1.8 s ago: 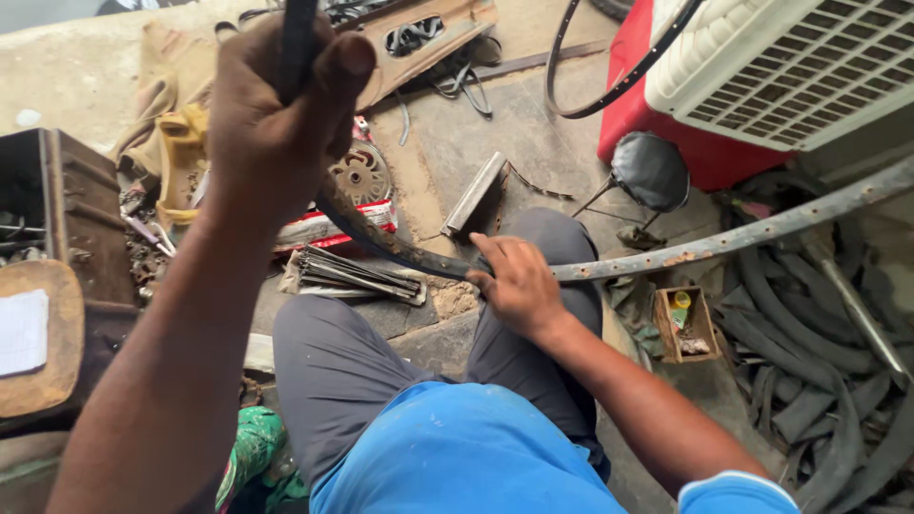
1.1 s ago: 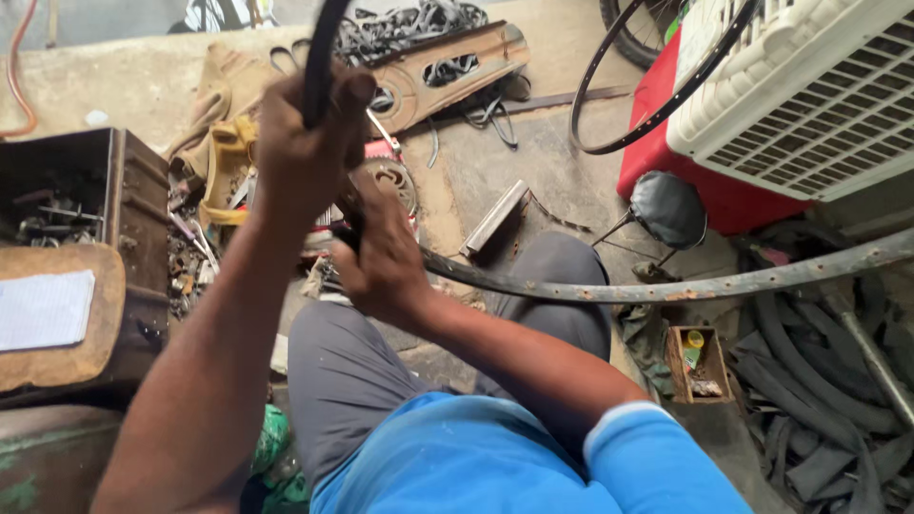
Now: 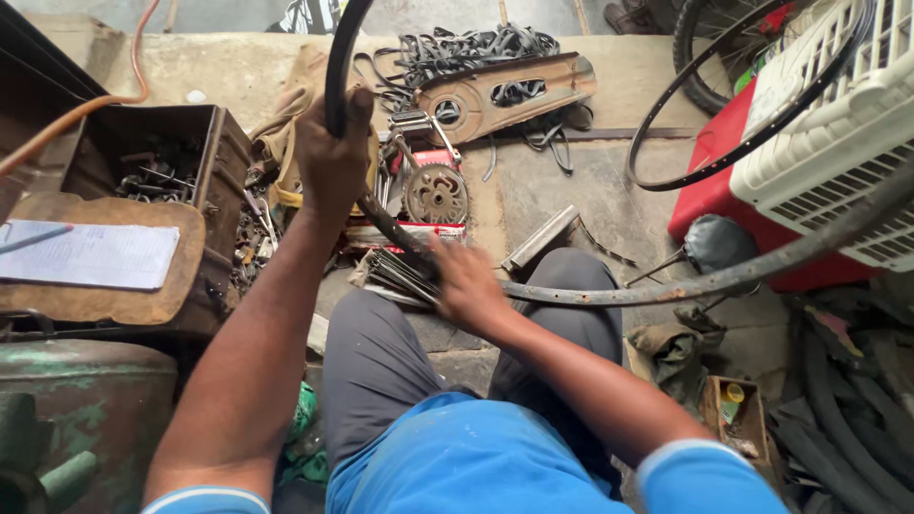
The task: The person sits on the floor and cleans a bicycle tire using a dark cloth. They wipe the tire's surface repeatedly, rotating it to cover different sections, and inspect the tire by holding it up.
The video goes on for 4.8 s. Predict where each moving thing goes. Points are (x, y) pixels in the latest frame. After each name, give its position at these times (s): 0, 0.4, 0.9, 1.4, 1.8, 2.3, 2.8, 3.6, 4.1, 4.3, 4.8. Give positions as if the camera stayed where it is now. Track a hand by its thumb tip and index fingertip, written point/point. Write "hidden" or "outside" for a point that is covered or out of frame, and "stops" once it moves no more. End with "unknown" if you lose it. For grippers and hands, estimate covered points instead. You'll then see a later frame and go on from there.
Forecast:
black bicycle wheel rim: (571, 297) (574, 299) (573, 302) (555, 300) (562, 297) (562, 298) (486, 296) (469, 299) (612, 301) (587, 302) (584, 295)
dark cleaning cloth: (427, 264) (386, 239) (385, 246) (363, 236) (380, 245) (376, 254) (524, 265) (523, 290) (509, 306) (478, 309) (477, 307)
left hand: (368, 95)/(365, 129) (368, 100)/(364, 139) (383, 104)/(376, 126) (366, 101)/(357, 143) (358, 106)/(355, 144) (355, 109)/(351, 149) (346, 117)/(341, 149) (366, 107)/(355, 131) (371, 105)/(360, 127) (374, 100)/(362, 124) (360, 106)/(358, 131)
right hand: (439, 286)/(433, 227) (407, 271)/(409, 218) (412, 268)/(409, 221) (397, 269)/(399, 221) (397, 270)/(405, 216) (388, 283)/(400, 213) (528, 273)/(521, 248) (549, 281)/(536, 256) (513, 319)/(512, 284) (489, 307)/(476, 259) (475, 297)/(467, 266)

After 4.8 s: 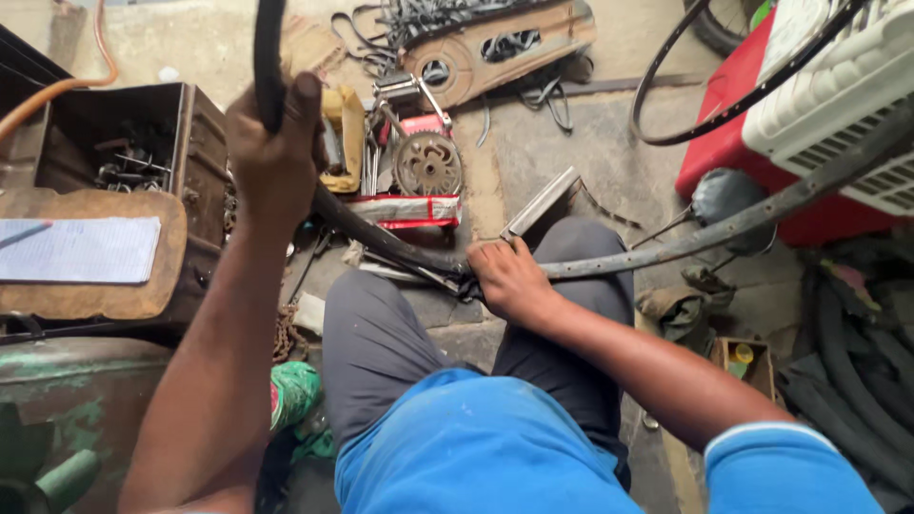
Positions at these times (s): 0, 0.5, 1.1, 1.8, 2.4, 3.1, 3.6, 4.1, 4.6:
black bicycle wheel rim: (578, 268) (565, 267) (550, 274) (542, 261) (553, 259) (555, 258) (500, 266) (503, 264) (575, 265)
dark cleaning cloth: (470, 284) (454, 283) (347, 248) (364, 243) (418, 273) (436, 270) (536, 187) (572, 197) (454, 264)
left hand: (309, 74)/(316, 103) (296, 75)/(300, 117) (306, 68)/(302, 106) (341, 91)/(339, 106) (310, 96)/(317, 118) (309, 95)/(320, 116) (301, 102)/(310, 128) (330, 98)/(333, 121) (347, 99)/(341, 122)
right hand: (468, 273)/(457, 241) (451, 267)/(440, 236) (391, 253)/(378, 219) (398, 252)/(388, 211) (436, 256)/(418, 219) (454, 275)/(440, 220) (517, 209)/(521, 211) (545, 216)/(543, 214) (432, 295)/(449, 223)

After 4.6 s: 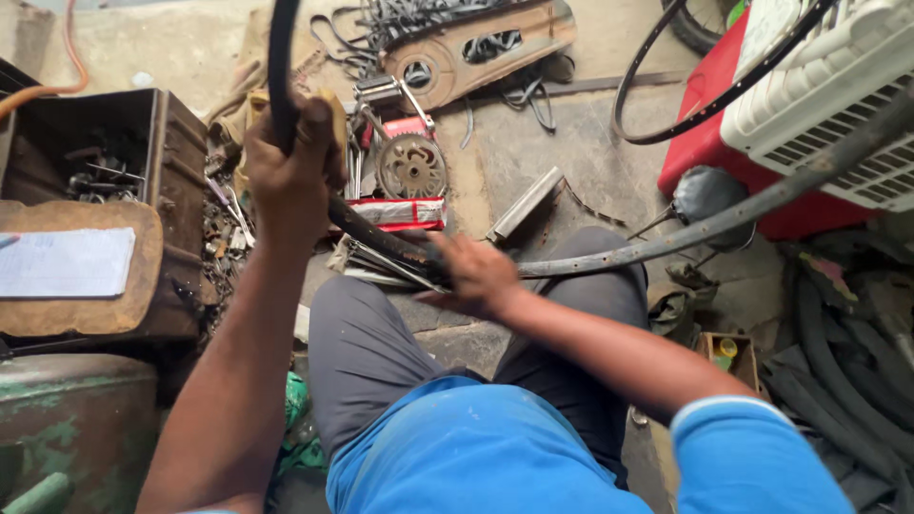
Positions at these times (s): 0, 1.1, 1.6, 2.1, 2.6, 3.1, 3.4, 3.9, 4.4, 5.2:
black bicycle wheel rim: (557, 267) (535, 269) (553, 261) (589, 251) (578, 255) (566, 256) (537, 261) (540, 263) (541, 264) (495, 261)
dark cleaning cloth: (437, 268) (380, 250) (445, 251) (485, 261) (472, 264) (465, 263) (379, 244) (372, 241) (376, 242) (548, 234)
left hand: (317, 105)/(314, 128) (307, 115)/(310, 143) (328, 94)/(302, 41) (331, 96)/(328, 108) (320, 104)/(320, 121) (314, 105)/(314, 125) (314, 103)/(312, 122) (312, 99)/(311, 117) (315, 93)/(314, 115) (308, 89)/(305, 113)
right hand: (415, 300)/(431, 227) (376, 270)/(388, 212) (461, 252)/(452, 237) (478, 261)/(470, 238) (477, 257)/(473, 242) (460, 257)/(458, 239) (398, 258)/(398, 224) (390, 260)/(389, 217) (395, 254)/(391, 211) (563, 257)/(570, 227)

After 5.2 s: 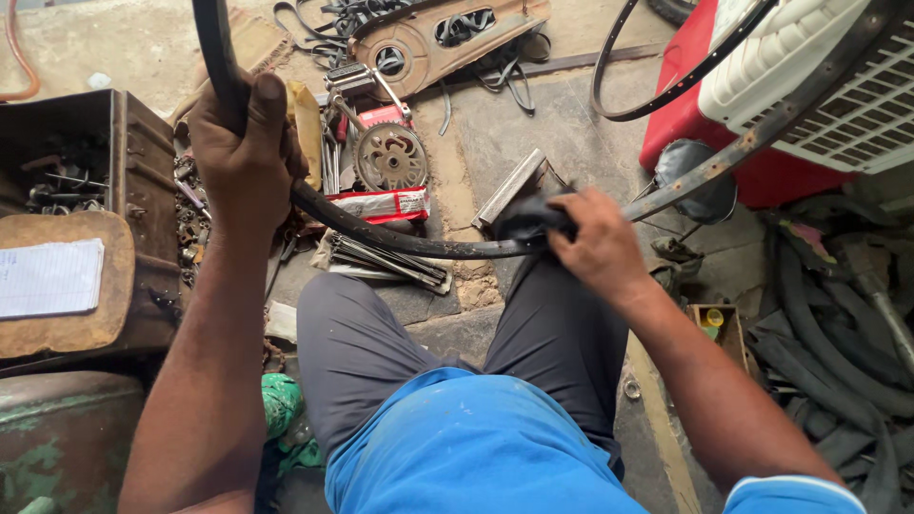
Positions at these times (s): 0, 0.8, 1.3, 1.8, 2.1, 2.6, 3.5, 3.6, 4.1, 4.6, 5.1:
black bicycle wheel rim: (478, 250) (552, 236) (526, 244) (524, 246) (535, 240) (547, 232) (562, 230) (537, 238) (537, 243) (537, 247) (525, 248)
dark cleaning cloth: (531, 218) (414, 219) (330, 219) (370, 245) hidden hidden hidden hidden hidden hidden (348, 219)
left hand: (267, 81)/(267, 107) (261, 94)/(265, 122) (271, 96)/(274, 128) (274, 88)/(279, 115) (320, 88)/(274, 8) (295, 103)/(300, 120) (280, 111)/(281, 127) (289, 108)/(289, 126) (293, 104)/(295, 120) (290, 110)/(293, 128) (298, 117)/(303, 131)
right hand: (547, 240)/(553, 209) (444, 281)/(432, 226) (371, 263)/(357, 194) (388, 262)/(369, 213) (424, 240)/(407, 212) (432, 270)/(430, 215) (452, 275)/(445, 224) (410, 275)/(410, 219) (381, 279)/(380, 211) (360, 280)/(377, 205) (359, 274)/(369, 202)

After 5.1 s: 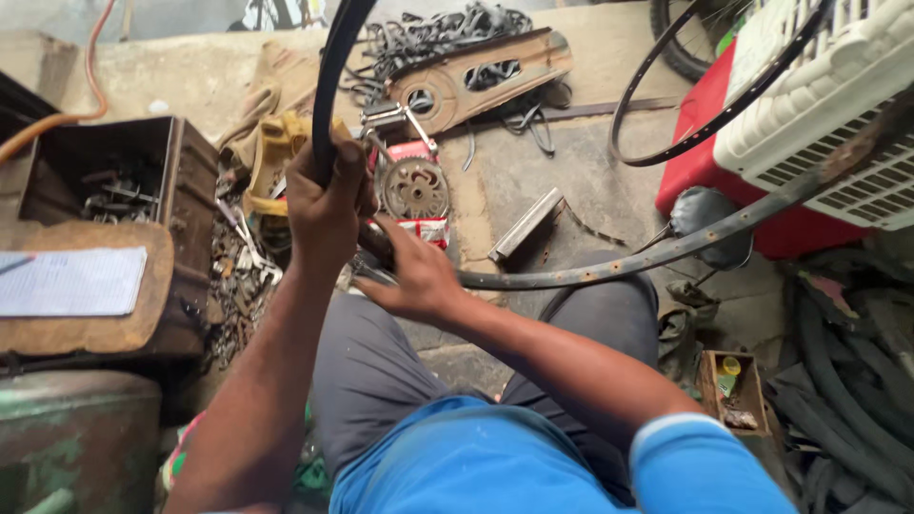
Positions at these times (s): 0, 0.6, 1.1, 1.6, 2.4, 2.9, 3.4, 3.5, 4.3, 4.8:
black bicycle wheel rim: (543, 280) (545, 276) (557, 278) (553, 275) (571, 268) (589, 265) (513, 273) (501, 276) (568, 273) (552, 277)
dark cleaning cloth: (376, 243) (388, 255) (383, 273) hidden hidden hidden (553, 256) (543, 256) (466, 256) (416, 256)
left hand: (345, 149)/(347, 161) (346, 142)/(347, 156) (381, 112)/(368, 108) (348, 131)/(341, 144) (355, 137)/(351, 151) (338, 136)/(332, 151) (359, 120)/(348, 141) (366, 116)/(356, 137) (384, 105)/(378, 123) (384, 108)/(383, 122)
right hand: (381, 295)/(396, 228) (407, 296)/(406, 240) (401, 283)/(401, 243) (382, 302)/(396, 226) (456, 299)/(457, 239) (480, 286)/(473, 254) (539, 269)/(546, 246) (519, 294)/(531, 260) (426, 291)/(427, 228) (406, 272)/(420, 222)

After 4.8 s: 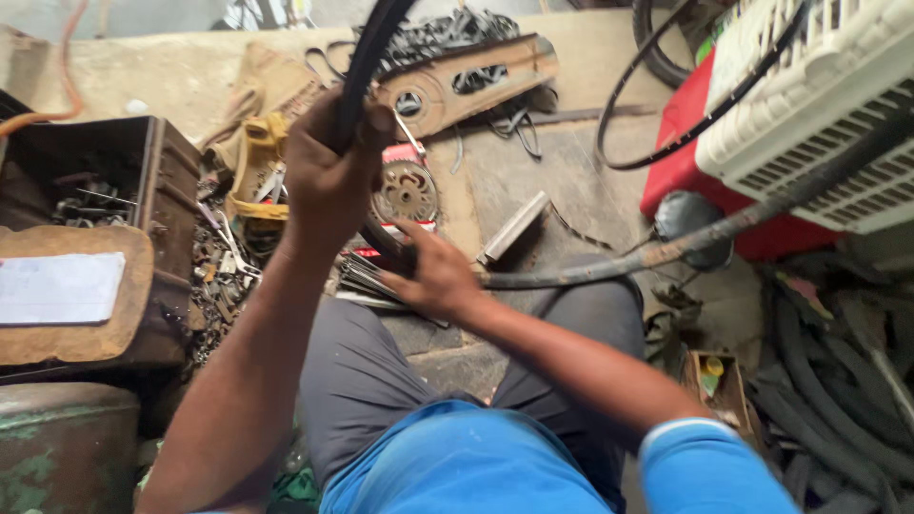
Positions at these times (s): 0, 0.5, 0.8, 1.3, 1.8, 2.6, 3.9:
black bicycle wheel rim: (543, 280) (538, 279) (570, 270) (564, 266) (578, 266) (560, 279) (557, 275)
left hand: (376, 110)/(374, 124) (367, 123)/(370, 135) (350, 129)/(350, 142) (346, 123)/(342, 140) (343, 135)/(336, 151) (377, 125)/(357, 139) (358, 125)/(359, 151)
right hand: (395, 276)/(410, 225) (402, 293)/(407, 242) (448, 298)/(454, 268) (456, 282)/(453, 253) (452, 292)/(462, 274) (397, 284)/(408, 269) (418, 293)/(424, 253)

